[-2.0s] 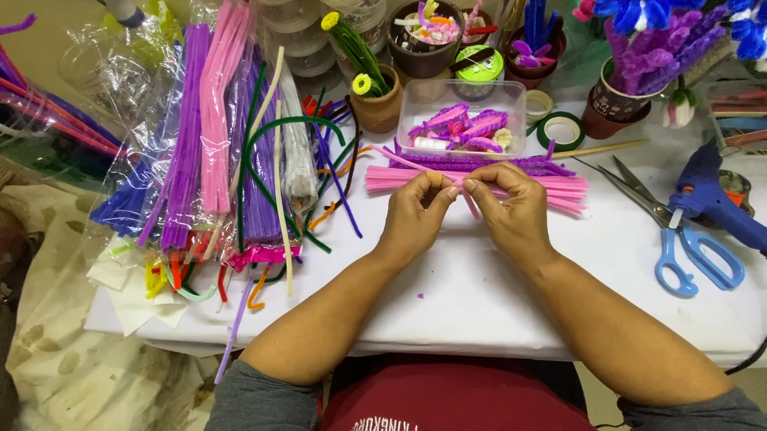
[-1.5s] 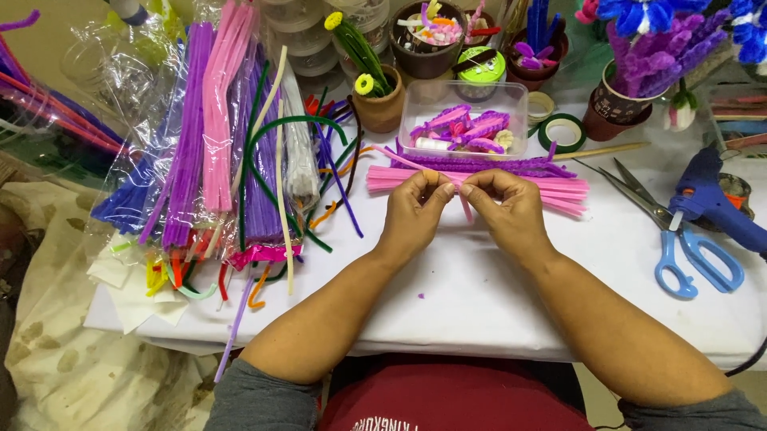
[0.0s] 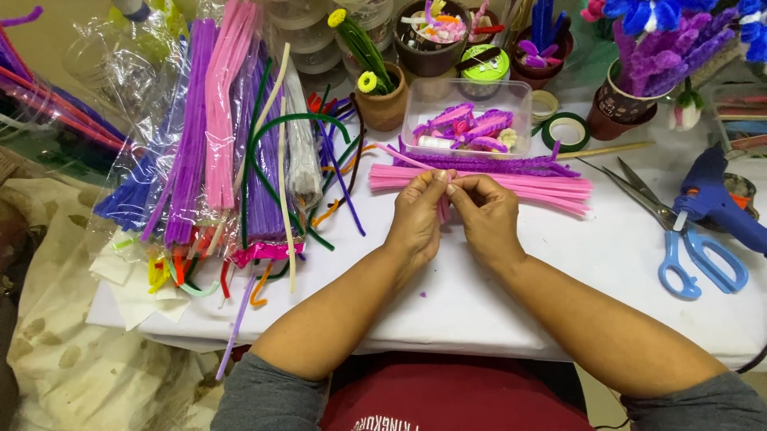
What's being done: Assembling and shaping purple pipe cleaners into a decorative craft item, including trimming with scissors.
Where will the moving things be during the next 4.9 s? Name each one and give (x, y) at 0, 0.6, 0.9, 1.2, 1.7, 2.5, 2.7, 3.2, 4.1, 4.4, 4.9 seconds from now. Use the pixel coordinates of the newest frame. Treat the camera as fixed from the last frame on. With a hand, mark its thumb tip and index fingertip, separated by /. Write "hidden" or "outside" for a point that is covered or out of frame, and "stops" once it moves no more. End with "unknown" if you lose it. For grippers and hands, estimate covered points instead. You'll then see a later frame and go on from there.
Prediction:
folded pink pipe cleaner petal: (446, 194) (432, 183) (433, 182) (439, 178) (454, 172) (466, 193) (465, 199) (462, 196) (452, 207) (453, 209) (457, 204)
left hand: (443, 172)/(447, 173) (422, 162)/(423, 166) (423, 162)/(423, 165) (430, 163)/(437, 158) (460, 179)/(459, 169) (460, 208)/(463, 197) (462, 199)/(465, 194) (468, 189)/(469, 189) (463, 203)/(463, 203) (465, 201)/(465, 203) (469, 194)/(469, 194)
right hand: (447, 186)/(447, 183) (432, 200)/(433, 196) (427, 202)/(428, 201) (435, 198)/(432, 203) (440, 196)/(438, 199) (478, 190)/(478, 188) (477, 187)/(475, 186) (468, 185)/(468, 183) (468, 203)/(468, 193) (468, 198)/(469, 192) (464, 190)/(464, 186)

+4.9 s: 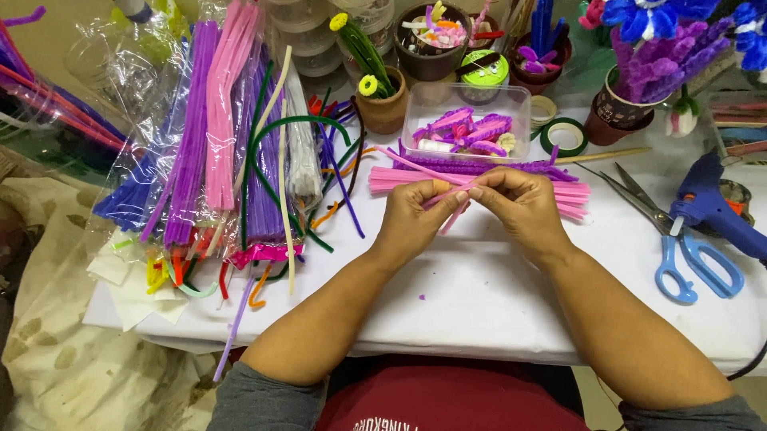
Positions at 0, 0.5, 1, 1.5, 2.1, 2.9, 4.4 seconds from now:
folded pink pipe cleaner petal: (455, 205) (474, 194) (458, 176) (456, 176) (454, 173) (437, 171) (403, 145)
left hand: (468, 196)/(468, 195) (469, 205)/(471, 195) (461, 188)/(460, 188) (460, 185)/(457, 183) (458, 185)/(455, 178) (444, 176)/(445, 180) (408, 151)/(409, 151)
right hand: (462, 192)/(463, 188) (484, 176)/(482, 178) (460, 193)/(467, 179) (455, 196)/(462, 183) (463, 190)/(469, 177) (447, 196)/(448, 182) (512, 161)/(508, 163)

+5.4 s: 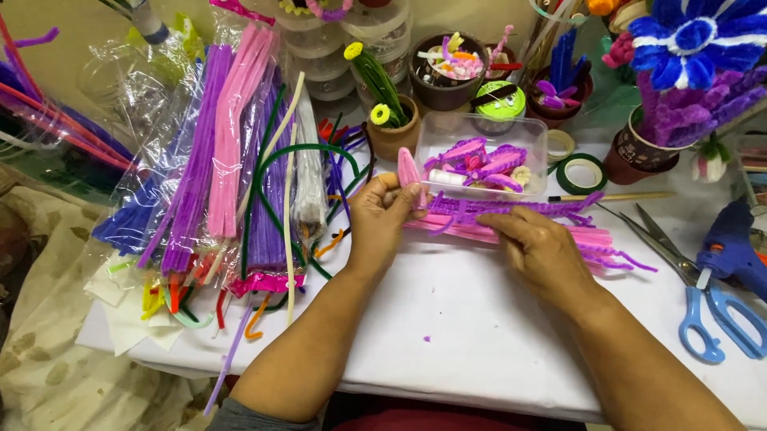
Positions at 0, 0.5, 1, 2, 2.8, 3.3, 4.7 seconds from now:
folded pink pipe cleaner petal: (410, 174) (443, 200) (447, 200) (462, 211) (469, 218) (470, 219) (465, 211)
twisted purple pipe cleaner: (539, 237) (558, 247) (544, 244) (551, 242) stops
left hand: (417, 186)/(413, 180) (450, 207)/(446, 203) (452, 209)/(446, 203) (464, 226)/(458, 217) (469, 236)/(463, 227) (471, 238)/(465, 228) (467, 231)/(467, 212)
right hand: (499, 229)/(479, 221) (493, 239)/(476, 237) (486, 240)/(478, 233) (489, 235)/(471, 227) (474, 246)/(473, 234) (480, 237)/(476, 234) (486, 230)/(481, 218)

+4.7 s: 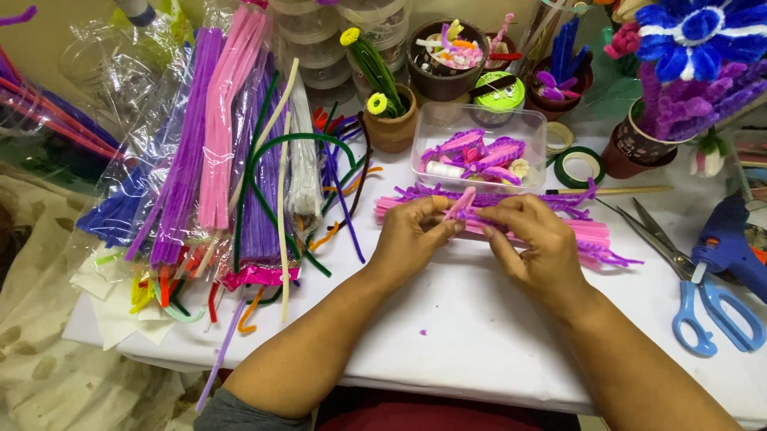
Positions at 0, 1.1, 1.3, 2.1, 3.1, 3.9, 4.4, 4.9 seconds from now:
folded pink pipe cleaner petal: (461, 205) (461, 210) (462, 213) (460, 211) (477, 225) (472, 230) (471, 229) (451, 207)
twisted purple pipe cleaner: (551, 236) (569, 247) (575, 248) (533, 253) (497, 221) (511, 226) (489, 241) (476, 223)
left hand: (464, 225)/(464, 206) (466, 226)/(463, 214) (466, 229)/(463, 220) (465, 228)/(464, 219) (475, 236)/(467, 238) (473, 242)/(473, 225) (478, 240)/(475, 231) (460, 208)/(455, 207)
right hand: (484, 224)/(479, 212) (480, 232)/(477, 233) (488, 227)/(486, 230) (483, 230)/(481, 215) (493, 216)/(485, 208) (498, 221)/(490, 218) (485, 224)/(480, 224) (483, 233)/(483, 226)

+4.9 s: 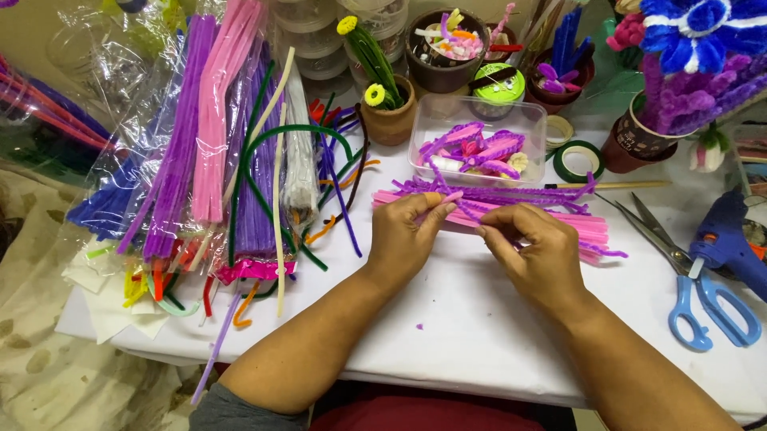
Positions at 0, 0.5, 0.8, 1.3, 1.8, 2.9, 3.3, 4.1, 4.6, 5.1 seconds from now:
folded pink pipe cleaner petal: (449, 201) (474, 219) (453, 202) (453, 201) (469, 213) (473, 225) (474, 224) (465, 226) (469, 232) (470, 230)
twisted purple pipe cleaner: (475, 217) (474, 215) (470, 213) (473, 217) (474, 219) (483, 235) (483, 236) (484, 231) (491, 224) (515, 202)
left hand: (459, 202)/(454, 201) (471, 222)/(467, 222) (459, 205)/(455, 203) (454, 203)/(451, 205) (464, 214)/(460, 222) (471, 228)/(469, 229) (475, 226)/(473, 229) (473, 222)/(473, 225) (480, 232)/(479, 239) (481, 232)/(479, 232)
right hand: (481, 227)/(482, 220) (485, 223)/(485, 218) (476, 235)/(486, 203) (481, 227)/(479, 210) (479, 229)/(478, 223) (484, 218)/(481, 222) (485, 218)/(482, 218) (479, 225)/(476, 221) (487, 229)/(481, 209) (488, 223)/(484, 217)

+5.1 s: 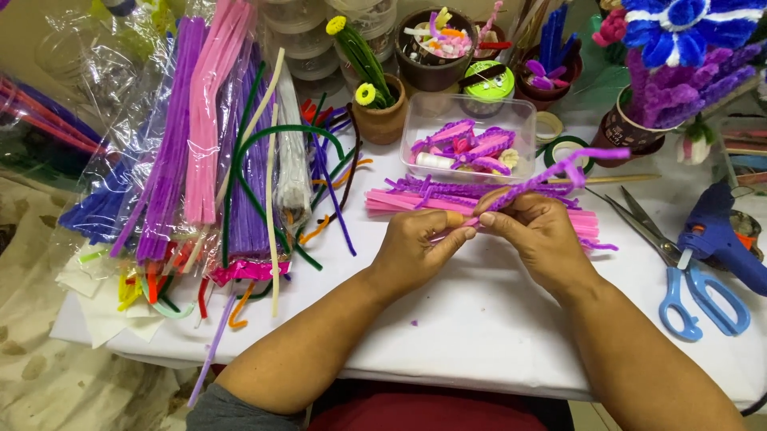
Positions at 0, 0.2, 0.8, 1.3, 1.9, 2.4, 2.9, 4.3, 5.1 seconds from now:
folded pink pipe cleaner petal: (463, 226) (456, 228) (457, 245) (462, 253) (463, 256) (457, 256) (436, 257) (435, 279) (451, 231)
twisted purple pipe cleaner: (506, 198) (510, 191) (525, 195) (526, 201) (513, 196) (524, 216) (507, 249) (502, 235) (508, 201)
left hand: (472, 228)/(471, 228) (472, 232)/(472, 223) (472, 223)/(473, 226) (478, 225)/(479, 231) (475, 230)/(478, 237) (474, 226)/(475, 233) (463, 234)/(462, 239) (462, 260)/(463, 266) (471, 231)/(466, 216)
right hand: (480, 219)/(476, 214) (480, 216)/(475, 216) (469, 222)/(467, 217) (484, 212)/(497, 208) (499, 202)/(487, 213) (480, 231)/(486, 233) (477, 227)/(477, 230) (473, 253)/(468, 250) (482, 223)/(486, 230)

